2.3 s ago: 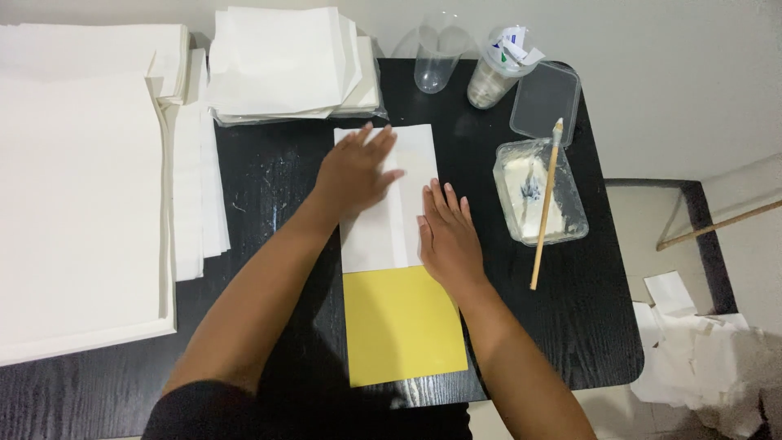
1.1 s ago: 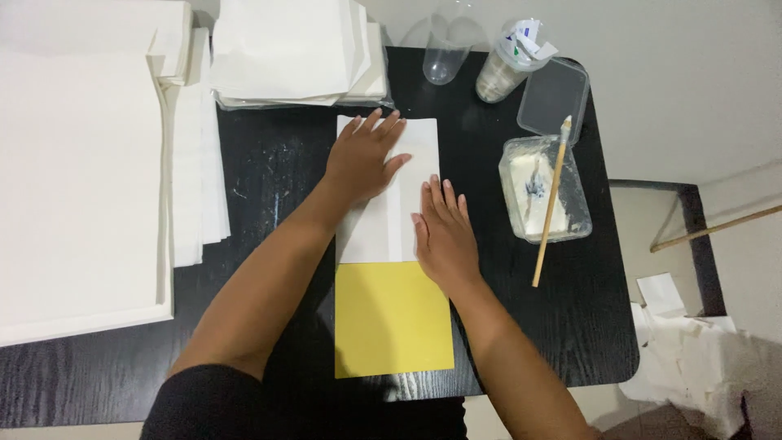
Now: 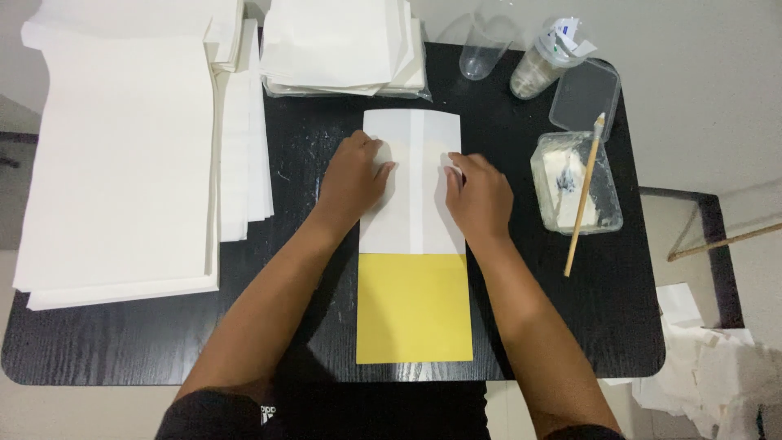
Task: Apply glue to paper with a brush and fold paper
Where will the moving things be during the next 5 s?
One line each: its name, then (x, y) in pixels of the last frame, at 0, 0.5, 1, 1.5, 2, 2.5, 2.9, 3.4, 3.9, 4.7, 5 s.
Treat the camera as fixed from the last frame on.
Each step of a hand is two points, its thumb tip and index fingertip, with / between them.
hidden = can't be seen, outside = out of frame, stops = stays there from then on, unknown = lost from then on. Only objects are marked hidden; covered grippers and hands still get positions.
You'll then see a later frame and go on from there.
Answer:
left hand: (389, 161)/(379, 144) (394, 153)/(382, 141) (394, 152)/(381, 142) (396, 158)/(392, 145) (391, 174)/(403, 165) (438, 187)/(423, 162) (434, 169)/(429, 168) (434, 188)/(412, 190) (407, 162)/(407, 140) (397, 201)/(412, 193) (412, 207)/(417, 189)
right hand: (448, 171)/(450, 157) (438, 156)/(450, 147) (437, 155)/(450, 145) (438, 160)/(445, 145) (441, 173)/(429, 158) (456, 174)/(450, 137) (452, 175)/(447, 138) (449, 174)/(445, 139) (432, 165)/(439, 141) (419, 173)/(434, 145) (428, 169)/(435, 145)

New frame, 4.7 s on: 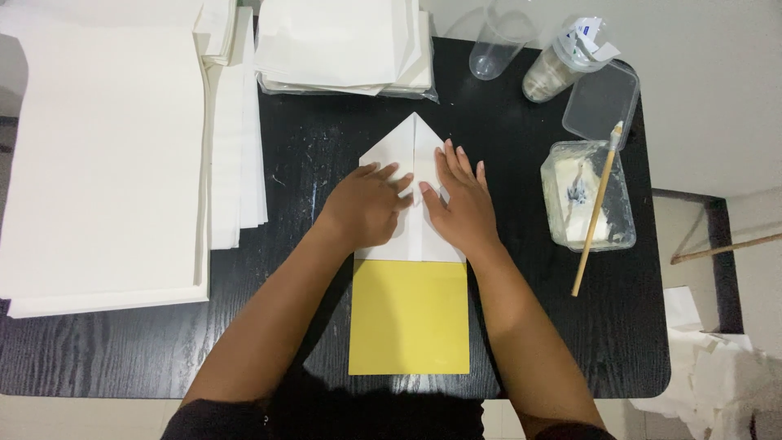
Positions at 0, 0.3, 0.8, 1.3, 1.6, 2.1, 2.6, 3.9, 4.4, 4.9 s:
left hand: (397, 212)/(413, 201) (413, 219)/(419, 199) (407, 236)/(413, 201) (397, 193)/(395, 191) (436, 192)/(445, 131) (434, 223)/(446, 137) (431, 222)/(447, 138) (427, 161)/(425, 131) (425, 148)/(421, 125) (384, 185)/(386, 159)
right hand: (421, 182)/(437, 152) (431, 178)/(438, 151) (419, 187)/(437, 151) (407, 202)/(440, 151) (404, 205)/(440, 150) (444, 171)/(475, 139) (453, 164)/(502, 131) (406, 199)/(433, 155) stops

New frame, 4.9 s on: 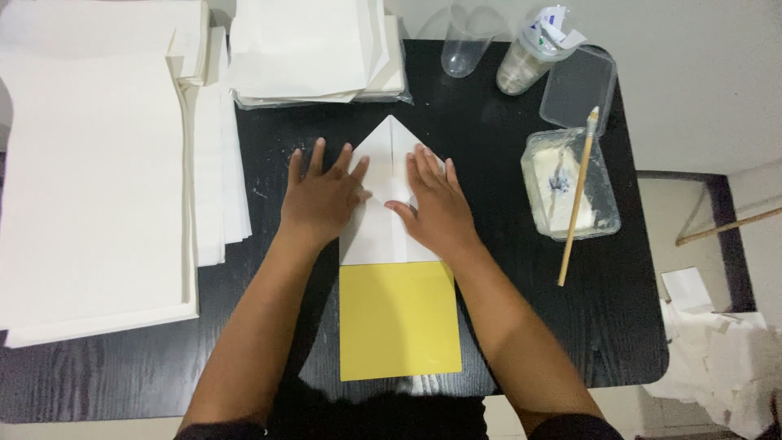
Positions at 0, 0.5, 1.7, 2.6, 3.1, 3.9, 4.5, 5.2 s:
white paper sleeve with yellow card insert: (396, 242) (394, 242) (391, 250) (388, 243) (390, 239) (402, 251) (395, 266) (385, 287)
left hand: (363, 190)/(364, 164) (373, 195)/(379, 189) (386, 185)/(377, 175) (383, 172)/(358, 136) (380, 172)/(358, 129) (386, 187)/(370, 149) (379, 191)/(374, 169) (375, 185)/(370, 182)
right hand: (385, 202)/(408, 157) (406, 210)/(387, 189) (408, 166)/(412, 155) (413, 164)/(428, 148) (400, 170)/(432, 142) (406, 174)/(433, 153) (387, 185)/(414, 177) (361, 214)/(381, 196)

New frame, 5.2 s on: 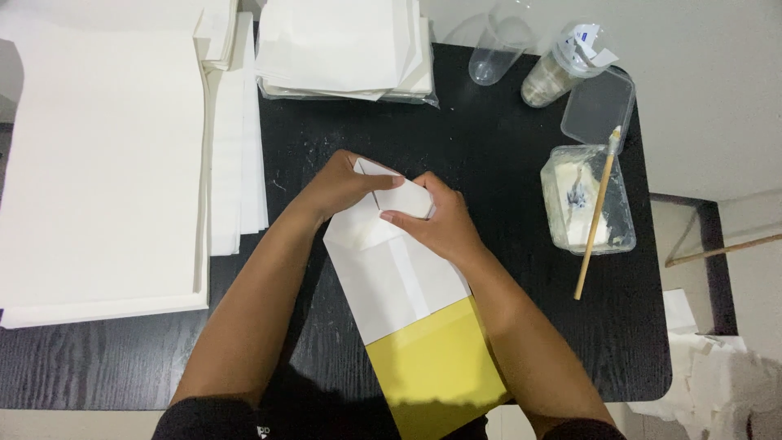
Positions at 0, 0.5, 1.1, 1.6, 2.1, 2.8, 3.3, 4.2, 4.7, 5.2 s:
white paper sleeve with yellow card insert: (406, 288) (412, 277) (425, 266) (416, 278) (419, 271) (413, 276) (425, 262) (434, 249) stops
left hand: (402, 185)/(395, 182) (396, 178)/(392, 164) (389, 166)/(393, 153) (404, 178)/(415, 164) (410, 179)/(418, 162) (400, 171)/(404, 166) (382, 158)/(384, 155) (425, 188)/(421, 174) unknown
right hand: (387, 213)/(407, 196) (400, 197)/(423, 183) (415, 181)/(441, 172) (405, 193)/(425, 178) (411, 186)/(432, 174) (405, 185)/(423, 173) (425, 170)/(446, 164) (445, 156)/(467, 152) (441, 160)/(463, 155) (445, 162)/(465, 153)

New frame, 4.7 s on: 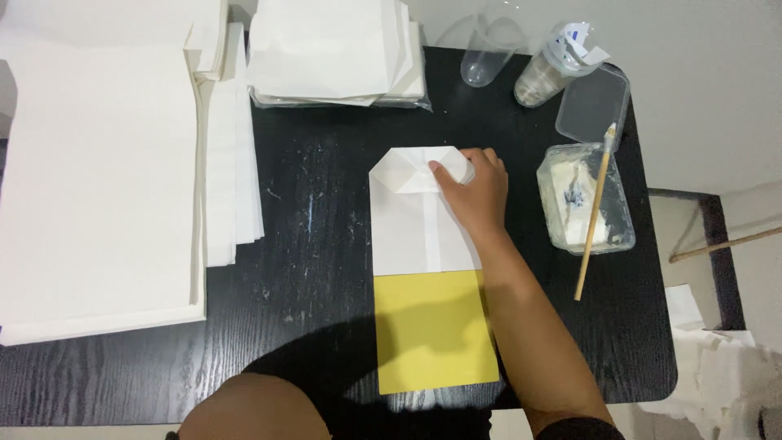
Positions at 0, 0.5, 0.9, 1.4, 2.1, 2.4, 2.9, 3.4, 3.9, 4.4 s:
wooden-handled glue brush: (595, 211) (595, 211) (595, 211) (595, 211) (601, 209) (656, 203) (705, 202) (711, 198) (720, 220) (729, 223)
right hand: (436, 165)/(458, 159) (439, 167)/(460, 157) (464, 166)/(462, 152) (506, 170)/(480, 171) (621, 199)/(592, 189) (669, 189)/(635, 196) (659, 191)/(638, 195) (663, 190)/(643, 191) (653, 206)/(655, 198) (660, 206)/(661, 198)

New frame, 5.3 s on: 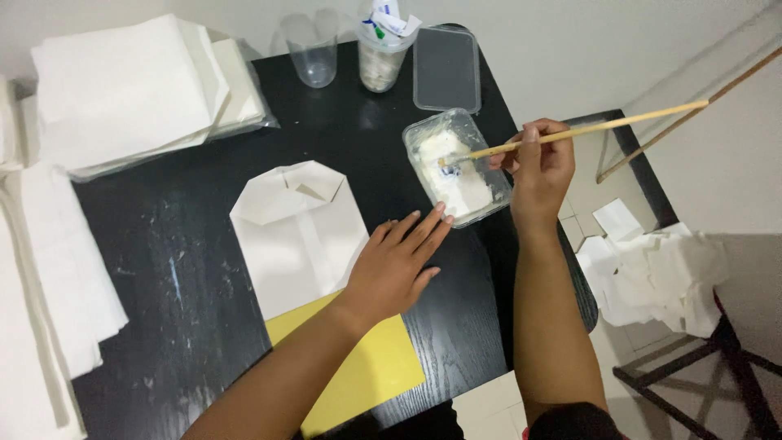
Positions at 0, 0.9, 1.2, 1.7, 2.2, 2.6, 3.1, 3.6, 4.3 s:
white paper sleeve with yellow card insert: (323, 284) (328, 281) (323, 281) (323, 282) (325, 280) (326, 280) (328, 280) (327, 276) (320, 266)
wooden-handled glue brush: (569, 133) (381, 140) (368, 147) (379, 150) (379, 149) (372, 153) (383, 152) (379, 155) (386, 156)
left hand: (439, 269)/(452, 221) (268, 226)/(269, 213) (277, 236)/(280, 219) (282, 243)/(280, 226) (350, 283)/(317, 241) (357, 284)/(327, 241) (358, 283)/(330, 243) (359, 279)/(329, 240) (352, 272)/(327, 232)
right hand: (533, 129)/(525, 127) (354, 141)/(361, 134) (345, 150)/(352, 144) (350, 157)/(359, 145) (334, 165)/(349, 150) (319, 187)/(326, 163) (327, 189)/(333, 166) (325, 187)/(330, 165) (335, 175)/(344, 152)

